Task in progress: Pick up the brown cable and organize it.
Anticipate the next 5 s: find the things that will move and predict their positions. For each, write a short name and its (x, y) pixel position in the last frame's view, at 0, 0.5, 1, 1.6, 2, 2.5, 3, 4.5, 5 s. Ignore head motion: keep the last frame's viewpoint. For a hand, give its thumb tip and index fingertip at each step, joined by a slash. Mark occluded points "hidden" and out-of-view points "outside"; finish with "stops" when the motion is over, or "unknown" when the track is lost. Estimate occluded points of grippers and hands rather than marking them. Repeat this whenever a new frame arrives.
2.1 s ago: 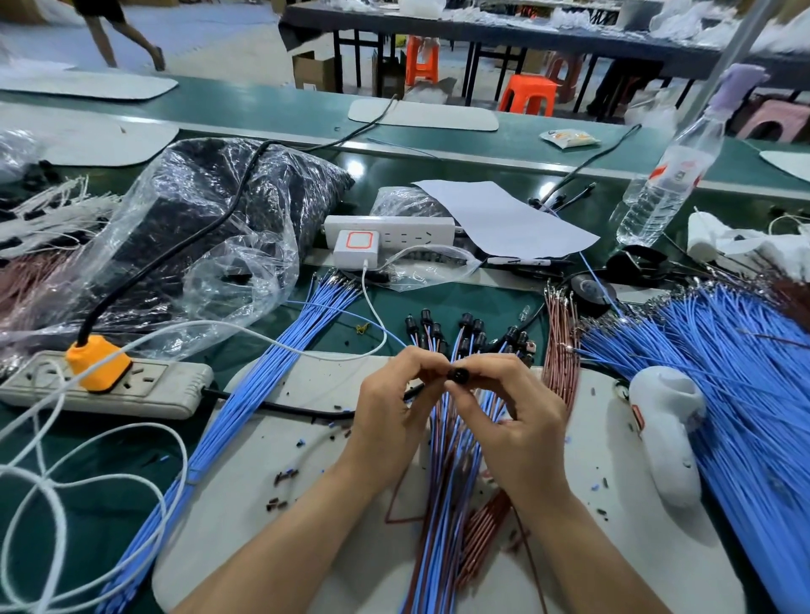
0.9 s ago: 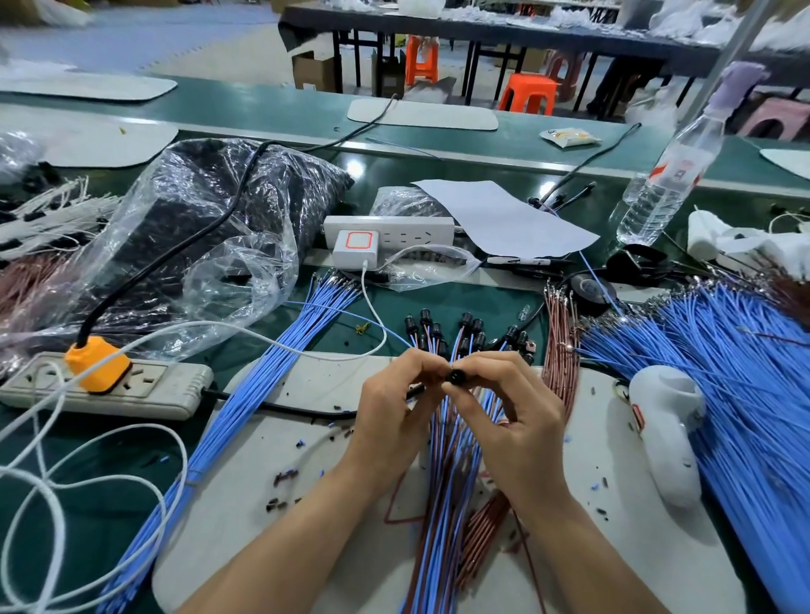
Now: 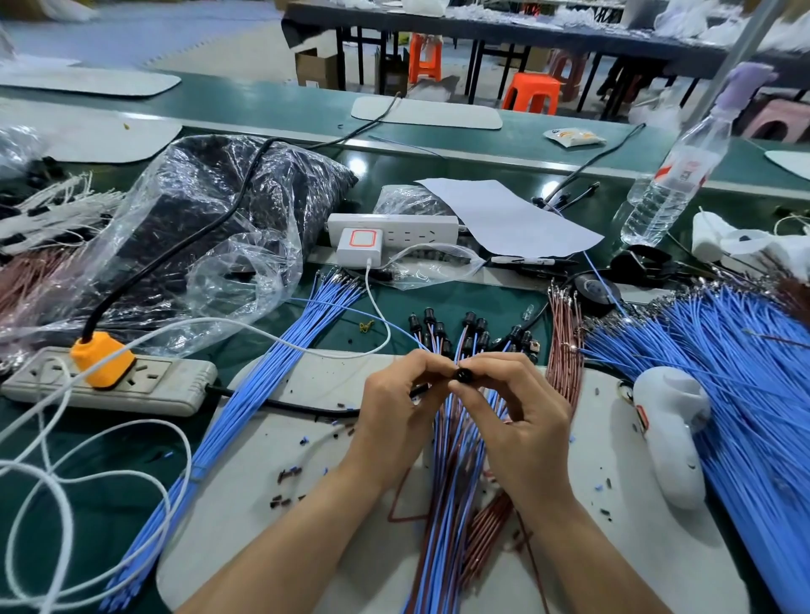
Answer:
black connector with blue lead: (464, 376) (469, 365) (471, 367) (471, 375) (472, 374) (468, 374) (466, 374) (447, 351) (446, 354)
single brown cable: (526, 538) (524, 534) (523, 529) (522, 522) (519, 513) (519, 514) (530, 532) (503, 470) (512, 483)
left hand: (453, 378)/(454, 367) (456, 379)/(462, 354) (464, 374)/(477, 341) (459, 371)/(471, 358) (463, 370)/(469, 356) (457, 371)/(465, 356) (457, 373)/(464, 357) (445, 361)/(458, 336) (447, 363)/(461, 340)
right hand: (454, 380)/(462, 363) (461, 373)/(473, 350) (460, 378)/(476, 351) (466, 382)/(467, 366) (469, 377)/(475, 362) (465, 381)/(464, 364) (462, 382)/(460, 367) (447, 257)/(432, 252) (424, 263)/(417, 262)

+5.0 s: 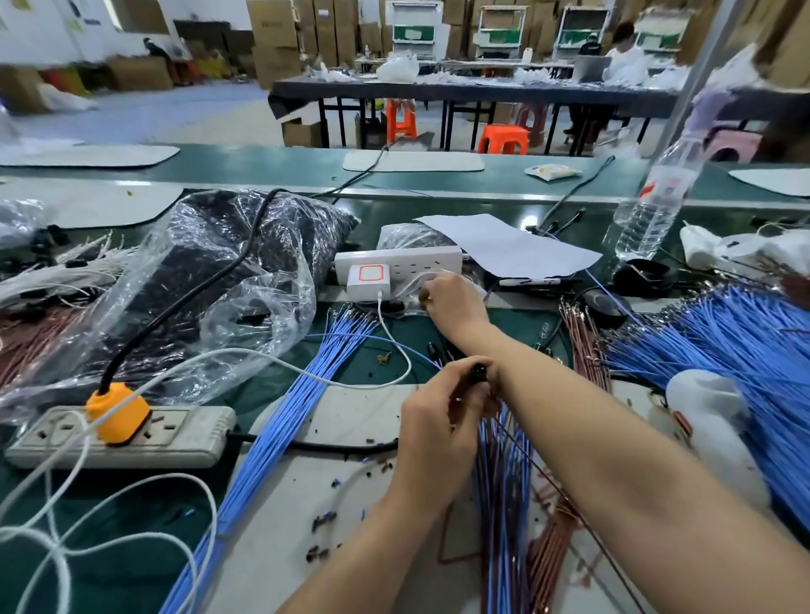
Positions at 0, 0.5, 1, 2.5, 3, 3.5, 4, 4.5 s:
black connector with blue lead: (477, 373) (501, 388) (507, 391) (520, 414) (527, 404) (509, 396) (513, 404) (514, 402)
single brown cable: (570, 504) (584, 513) (594, 519) (613, 529) (619, 531) (610, 529) (605, 521) (602, 515)
small clear bulb: hidden (521, 374) (529, 389) hidden hidden (537, 388) (529, 403) (524, 402)
left hand: (480, 382)/(492, 358) (497, 394)/(504, 380) (502, 402)/(519, 380) (518, 421)/(522, 413) (524, 408)/(523, 408) (504, 404)/(515, 389) (511, 406)/(521, 389) (514, 408)/(521, 391)
right hand: (435, 292)/(426, 292) (534, 373)/(528, 368) (533, 381)/(533, 375) (531, 412)/(516, 410) (541, 387)/(526, 390) (555, 384)/(540, 376) (533, 397)/(523, 392) (529, 395)/(527, 391)

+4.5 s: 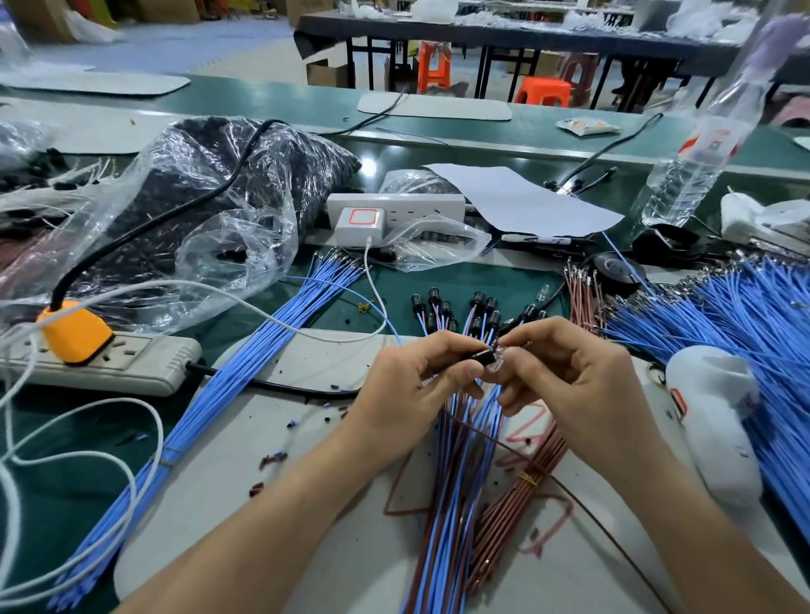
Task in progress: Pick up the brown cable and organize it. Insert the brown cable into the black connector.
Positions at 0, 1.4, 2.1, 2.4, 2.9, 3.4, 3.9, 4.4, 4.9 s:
black connector with blue lead: (483, 358) (488, 369) (482, 366) (482, 367) (486, 372) (486, 361) (484, 364) (487, 378) (487, 380)
left hand: (483, 364)/(494, 348) (479, 376)/(491, 355) (482, 371)/(491, 359) (483, 366)/(489, 364) (485, 372)/(494, 365) (485, 365)/(492, 356) (490, 377)/(498, 352) (483, 387)/(496, 375) (486, 390)/(497, 377)
right hand: (504, 353)/(500, 348) (503, 358)/(504, 363) (505, 371)/(498, 369) (502, 370)/(498, 368) (502, 366)/(502, 376) (513, 358)/(517, 374) (503, 363)/(507, 362) (503, 370)/(503, 374) (502, 377)/(500, 383)

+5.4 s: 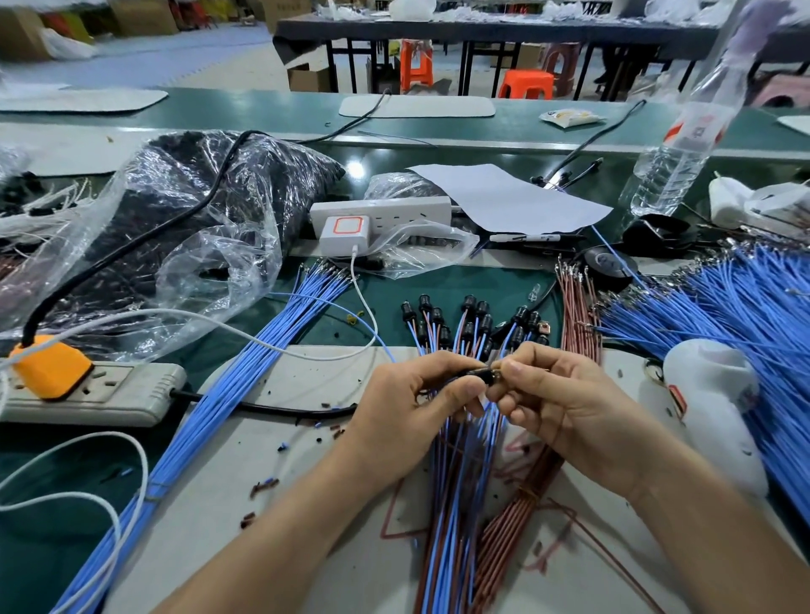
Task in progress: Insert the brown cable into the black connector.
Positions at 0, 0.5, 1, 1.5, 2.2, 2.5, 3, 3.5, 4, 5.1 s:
black connector with blue lead: (483, 376) (478, 377) (439, 342) (458, 362) (469, 375) (472, 376) (481, 382) (483, 382) (483, 375) (481, 375)
single brown cable: (557, 505) (559, 507) (524, 503) (499, 504) (518, 513) (529, 507) (508, 535) (502, 531) (482, 535) (465, 530)
small clear bulb: (496, 372) (521, 349) (548, 324) (491, 359) (486, 371) (489, 371) (491, 369) (494, 367) (497, 366) hidden
left hand: (484, 380)/(498, 367) (478, 379)/(494, 363) (445, 352)/(454, 343) (457, 370)/(472, 359) (461, 382)/(478, 363) (469, 383)/(478, 365) (480, 389)/(480, 371) (479, 391)/(478, 377) (478, 383)/(483, 378) (471, 374)/(496, 363)
right hand: (503, 371)/(503, 376) (494, 378)/(494, 377) (555, 315)/(562, 316) (500, 363)/(490, 359) (483, 371)/(487, 378) (490, 370)/(493, 381) (495, 370)/(501, 389) (497, 383)/(493, 385) (504, 368)/(493, 373) (490, 367)/(487, 371)

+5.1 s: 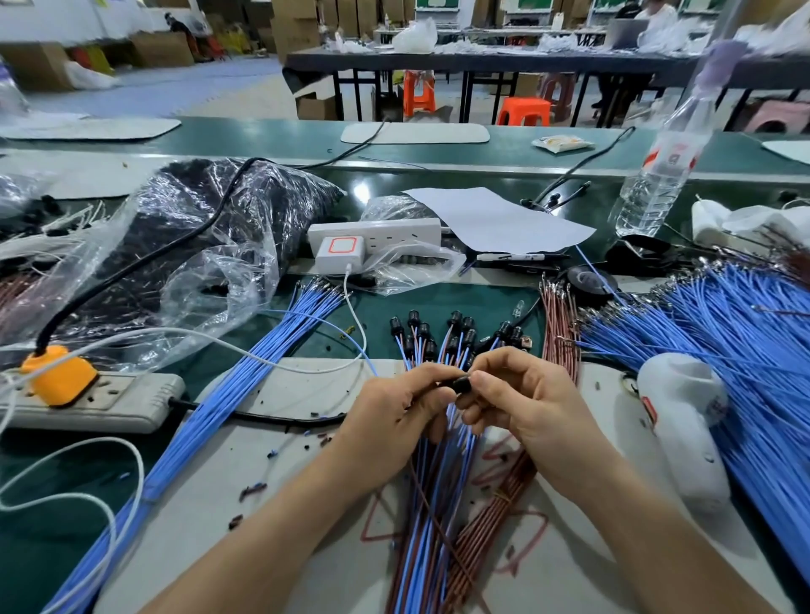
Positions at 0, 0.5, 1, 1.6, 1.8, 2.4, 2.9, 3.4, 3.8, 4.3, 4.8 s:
black connector with blue lead: (459, 385) (454, 395) (455, 393) (454, 396) (457, 392) (455, 396) (458, 392) (461, 387) (461, 385) (519, 348) (585, 296)
single brown cable: (440, 532) (435, 546) (429, 534) (429, 545) (431, 547) (422, 548) (426, 548) (430, 549) (426, 548) (443, 531) hidden
left hand: (450, 383)/(472, 373) (466, 399)/(467, 384) (465, 394)/(465, 381) (463, 399)/(459, 384) (462, 393)/(472, 368) (465, 396)/(459, 385) (465, 391)/(469, 374) (464, 388)/(468, 374) (463, 387)/(459, 378) (455, 381)/(457, 381) (350, 387)/(397, 383)
right hand: (468, 377)/(465, 381) (458, 377)/(474, 411) (462, 379)/(471, 411) (460, 369)/(468, 418) (467, 367)/(477, 411) (462, 372)/(472, 416) (466, 367)/(477, 422) (469, 365)/(487, 409) (465, 362)/(495, 411) (541, 308)/(489, 328) (617, 290)/(594, 276)

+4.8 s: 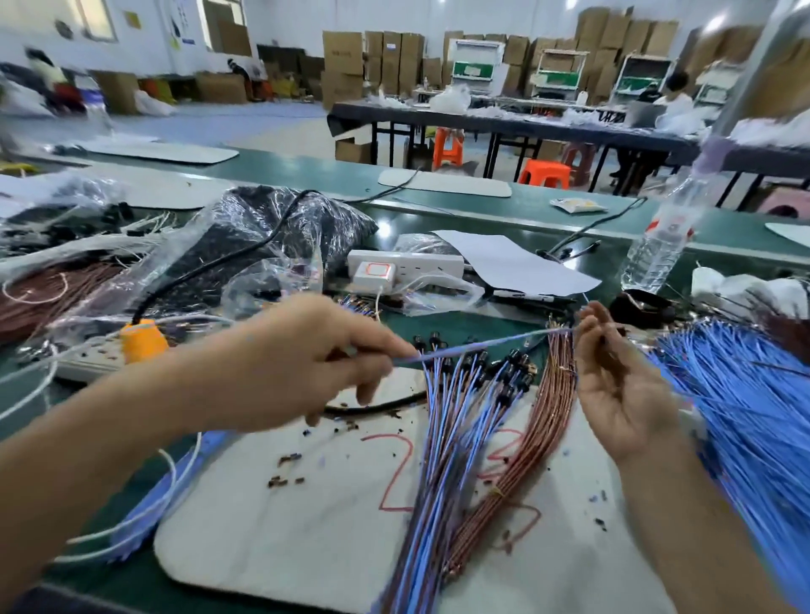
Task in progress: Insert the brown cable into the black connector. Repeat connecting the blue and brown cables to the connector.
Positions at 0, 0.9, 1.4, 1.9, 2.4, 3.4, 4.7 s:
black connector with blue lead: (583, 327) (491, 343) (491, 343) (491, 343) (491, 343) hidden hidden
single blue cable: hidden hidden hidden (315, 344) (308, 347) (442, 360) (487, 369)
thin tied bundle of blue cables: (190, 466) (190, 466) (190, 466) (248, 399) (246, 398) (296, 414) (296, 399)
white charging cable: (171, 319) (143, 307) (133, 355) (133, 335) (102, 205) (167, 260) (169, 275)
left hand: (394, 363)/(431, 363) (270, 304)/(285, 288) (290, 347)/(272, 354) (300, 352)/(290, 351) (277, 347)/(258, 341) (416, 408)/(413, 419) (343, 471)/(302, 443)
right hand: (609, 323)/(591, 310) (486, 352)/(502, 316) (491, 360)/(496, 330) (492, 361)/(497, 333) (493, 362)/(495, 334) (424, 378)/(403, 367) (594, 349)/(572, 357)

